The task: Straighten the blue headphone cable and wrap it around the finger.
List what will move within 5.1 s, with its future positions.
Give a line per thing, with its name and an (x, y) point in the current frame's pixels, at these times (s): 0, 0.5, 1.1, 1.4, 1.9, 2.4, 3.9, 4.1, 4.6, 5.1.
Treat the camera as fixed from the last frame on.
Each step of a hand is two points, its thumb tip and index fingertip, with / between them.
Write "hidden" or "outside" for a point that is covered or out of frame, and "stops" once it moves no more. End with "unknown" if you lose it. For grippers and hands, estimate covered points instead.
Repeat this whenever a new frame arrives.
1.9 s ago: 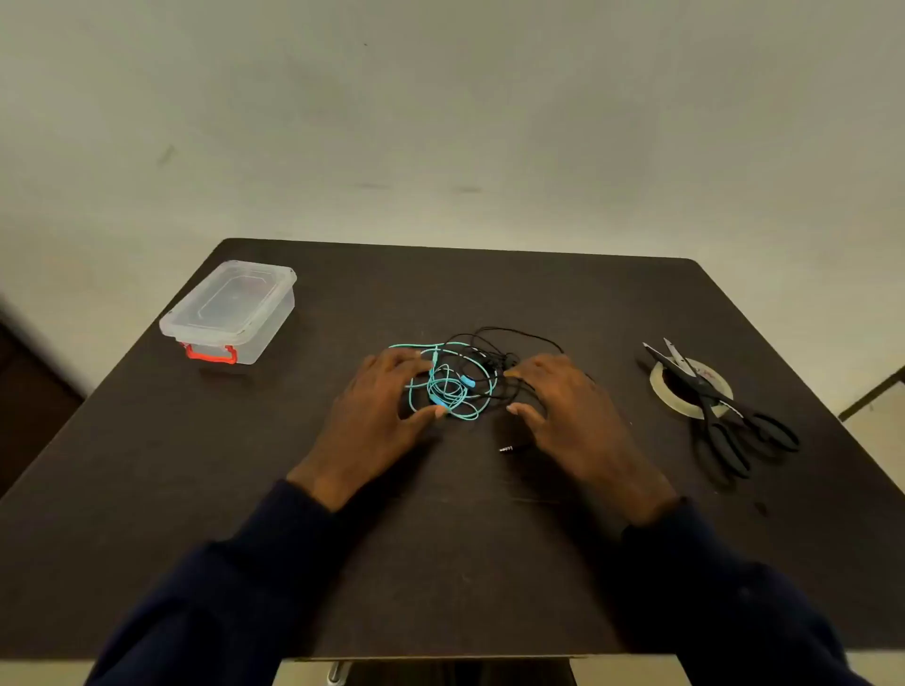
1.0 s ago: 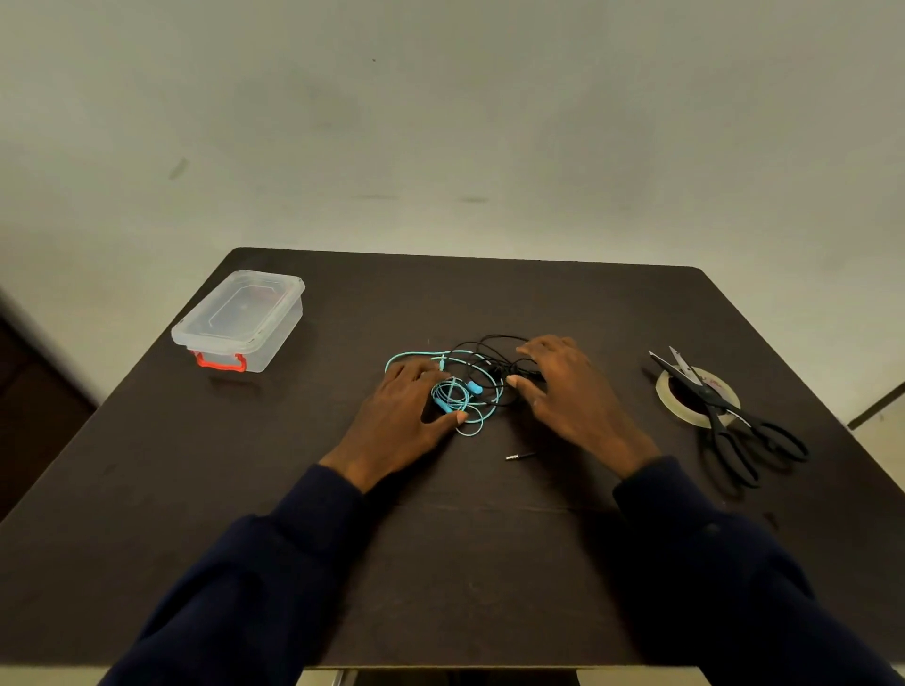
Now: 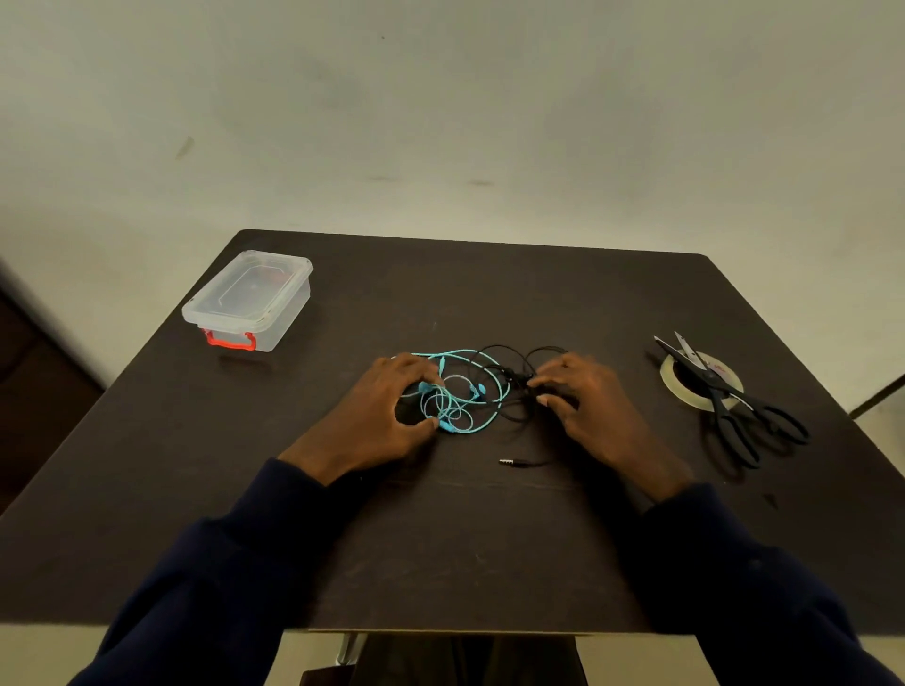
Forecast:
blue wired earphones: (454, 393) (445, 396) (463, 393) (464, 392) (440, 387) (447, 385) (479, 383) (494, 381) (478, 413) (517, 415)
black wired earphones: (520, 382) (536, 442) stops
left hand: (441, 424)/(443, 386) (442, 368)/(436, 383) (438, 375)/(453, 371) (432, 365)/(443, 369) (425, 325)/(426, 327) (415, 325)/(420, 332) (338, 253)/(347, 238) (321, 340)/(339, 338) (369, 344)/(388, 341) (309, 326)/(316, 340)
right hand: (541, 401)/(530, 386) (461, 405)/(457, 380) (497, 393)/(492, 378) (526, 379)/(511, 358) (460, 369)/(452, 340) (483, 326)/(479, 312) (510, 315)/(503, 313) (501, 297)/(493, 294) (424, 351)/(419, 345) (470, 344)/(466, 346)

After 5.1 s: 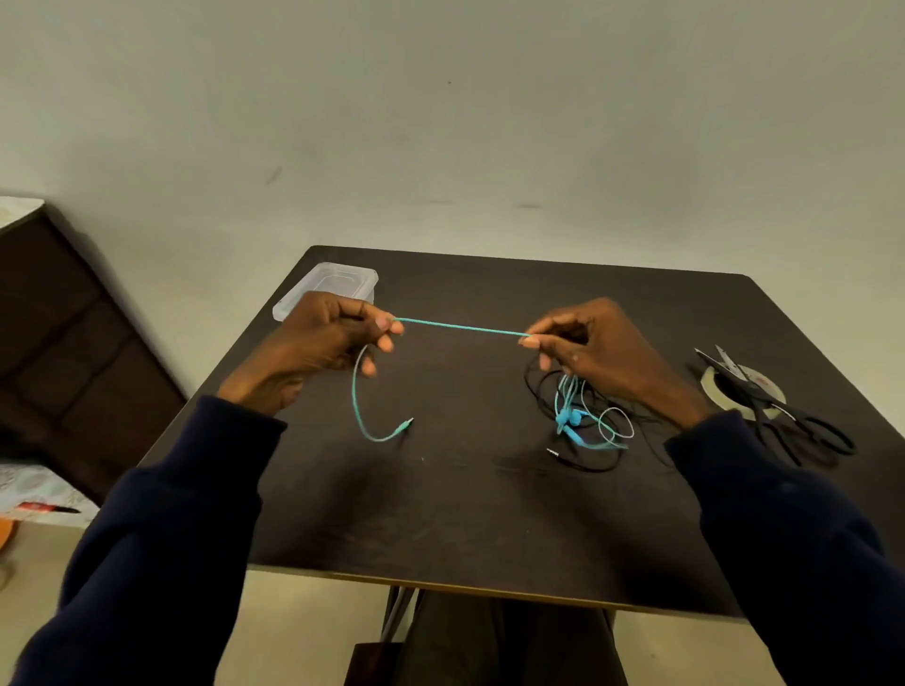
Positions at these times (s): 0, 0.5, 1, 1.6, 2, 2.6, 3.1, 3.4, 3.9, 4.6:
blue wired earphones: (568, 403) (562, 409) (457, 371) (504, 356) (524, 414) (496, 364) (477, 366) (475, 366) (455, 419) (454, 437)
left hand: (393, 319)/(398, 332) (442, 373)/(449, 369) (438, 365)/(447, 350) (435, 360)/(443, 359) (467, 376)/(471, 376) (438, 364)/(447, 361) (464, 372)/(474, 358) (443, 354)/(447, 363) (456, 382)/(467, 372) (410, 419)/(419, 410)
right hand: (528, 341)/(523, 343) (499, 344)/(493, 335) (457, 368)/(456, 361) (521, 359)/(519, 357) (485, 377)/(480, 373) (520, 376)/(510, 377) (487, 368)/(479, 364) (504, 380)/(500, 378) (488, 388)/(479, 383) (517, 392)/(510, 390)

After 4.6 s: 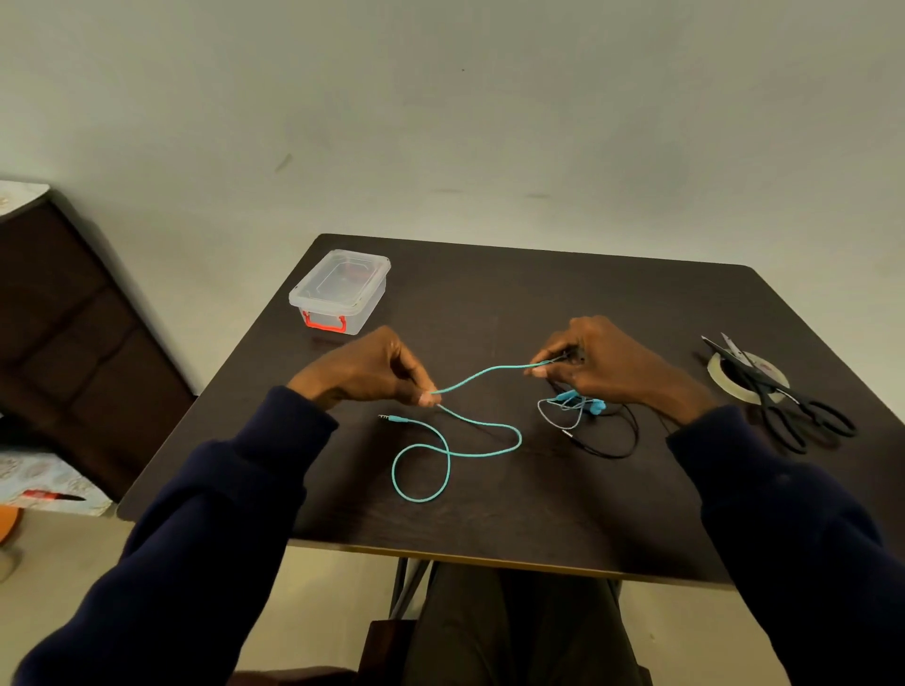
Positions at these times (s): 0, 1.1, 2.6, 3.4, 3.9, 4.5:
blue wired earphones: (474, 417) (478, 416) (490, 412) (470, 406) (477, 398) (445, 394)
left hand: (430, 399)/(439, 392) (491, 305)/(493, 363) (506, 353)/(502, 359) (465, 314)/(482, 310) (399, 279)/(412, 274) (406, 344)/(416, 340)
right hand: (534, 374)/(528, 372) (501, 355)/(502, 358) (519, 341)/(526, 343) (500, 357)/(487, 335) (511, 337)/(502, 344) (496, 335)/(489, 328)

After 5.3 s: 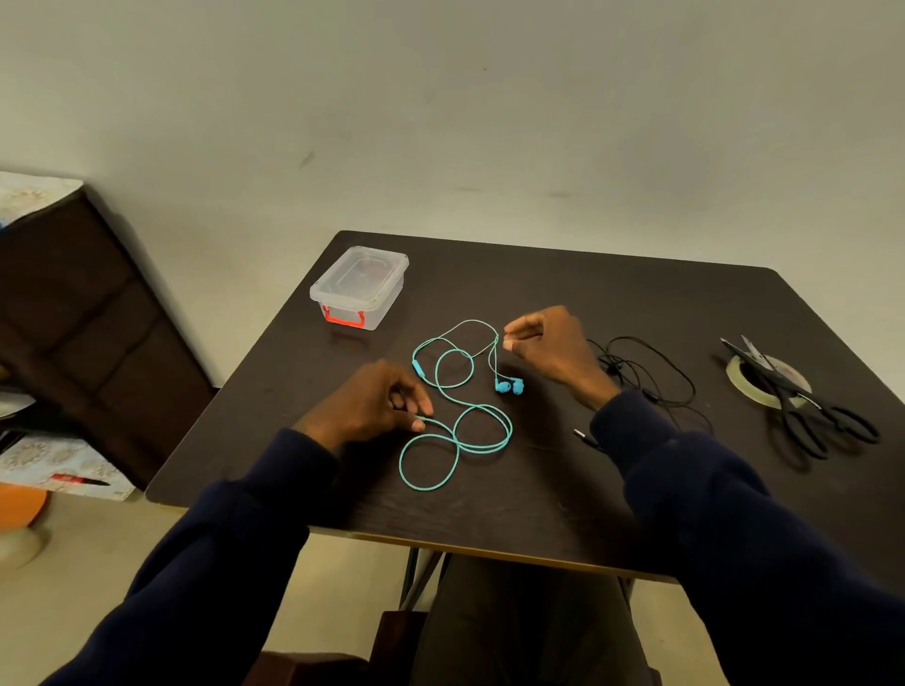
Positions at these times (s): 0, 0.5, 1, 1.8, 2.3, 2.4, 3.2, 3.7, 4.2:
blue wired earphones: (460, 402) (468, 394) (488, 380) (498, 373) (479, 349) (478, 353) (496, 367) (502, 369) (474, 367)
left hand: (422, 426)/(427, 415) (443, 400)/(444, 404) (467, 385)/(486, 398) (509, 356)/(541, 340) (496, 322)/(494, 251) (486, 331)/(492, 272) (504, 335)/(538, 356) (521, 339)/(565, 333) (467, 306)/(492, 304)
right hand: (506, 344)/(507, 333) (517, 339)/(518, 333) (502, 367)/(498, 358) (501, 353)/(494, 345) (489, 415)/(473, 399) (495, 400)/(480, 391) (524, 320)/(517, 313) (529, 323)/(519, 311) (486, 400)/(479, 410)

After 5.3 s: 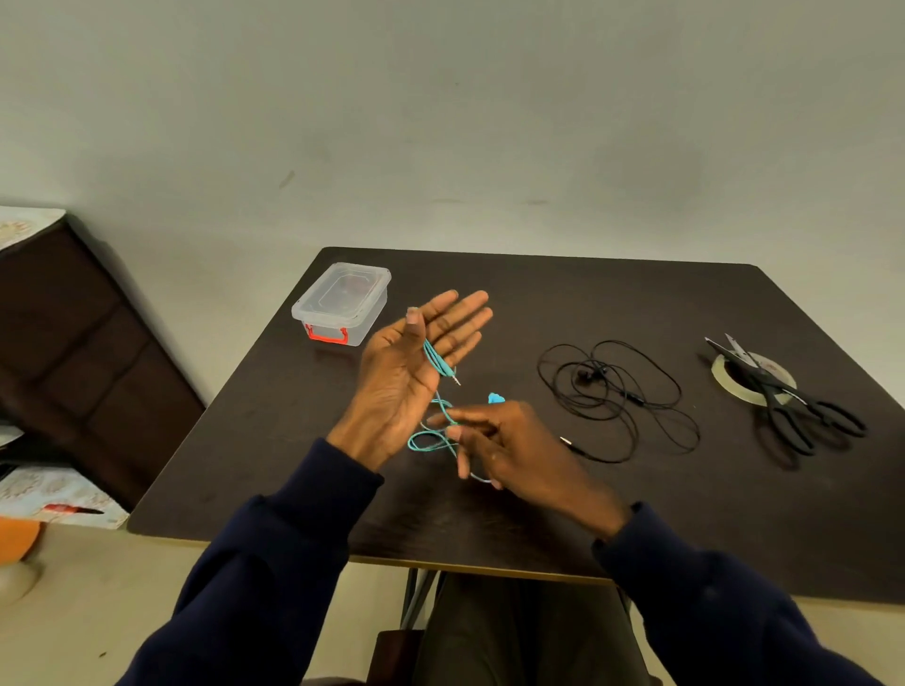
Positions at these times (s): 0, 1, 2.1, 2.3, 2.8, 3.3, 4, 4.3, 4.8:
blue wired earphones: (441, 385) (441, 368) (459, 373) (445, 351) (458, 380) (447, 365) (429, 335) (455, 364) (487, 379)
left hand: (428, 310)/(466, 300) (425, 301)/(458, 308) (447, 299)/(489, 322) (424, 283)/(474, 282) (458, 318)/(491, 370) (432, 318)/(409, 355) (409, 280)/(432, 288) (449, 296)/(494, 357) (487, 331)/(501, 367)
right hand: (455, 423)/(435, 421) (461, 369)/(448, 380) (483, 362)/(465, 373) (460, 382)/(438, 380) (481, 371)/(480, 379) (488, 352)/(474, 359) (454, 424)/(439, 429) (480, 374)/(476, 373) (500, 354)/(486, 350)

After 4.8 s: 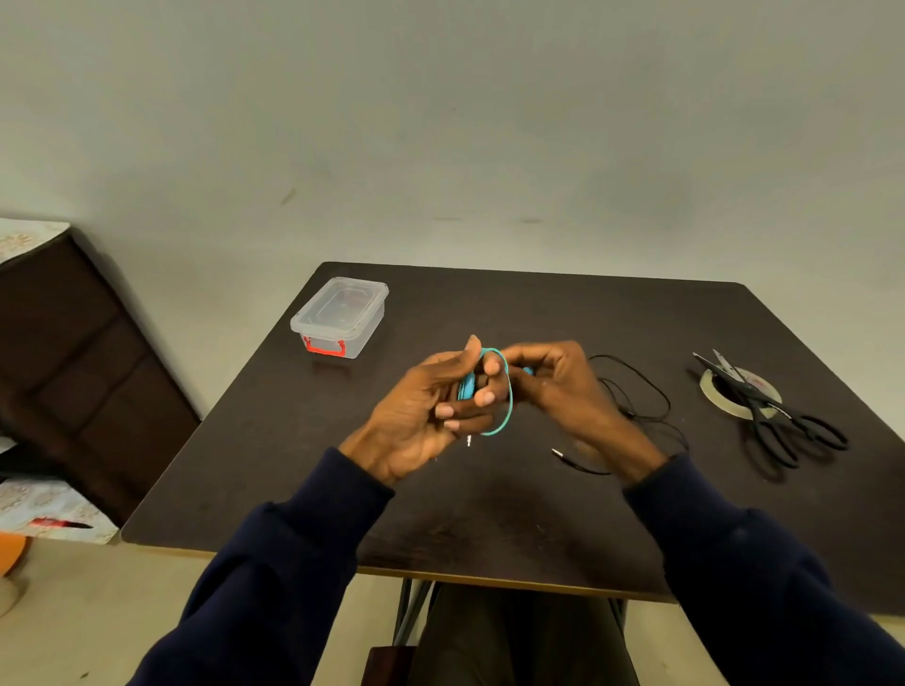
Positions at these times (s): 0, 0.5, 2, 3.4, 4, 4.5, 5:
blue wired earphones: (481, 389) (480, 378) (484, 374) (481, 402) (489, 409) (480, 406) (475, 421)
left hand: (481, 342)/(495, 377) (473, 328)/(486, 363) (487, 339)/(509, 380) (464, 349)/(485, 398) (473, 387)/(488, 392) (462, 380)/(475, 391) (468, 390)/(475, 405)
right hand: (494, 366)/(480, 361) (515, 353)/(471, 371) (514, 377)/(501, 361) (498, 391)/(491, 385) (500, 394)/(494, 385) (517, 391)/(498, 377) (519, 381)/(513, 373)

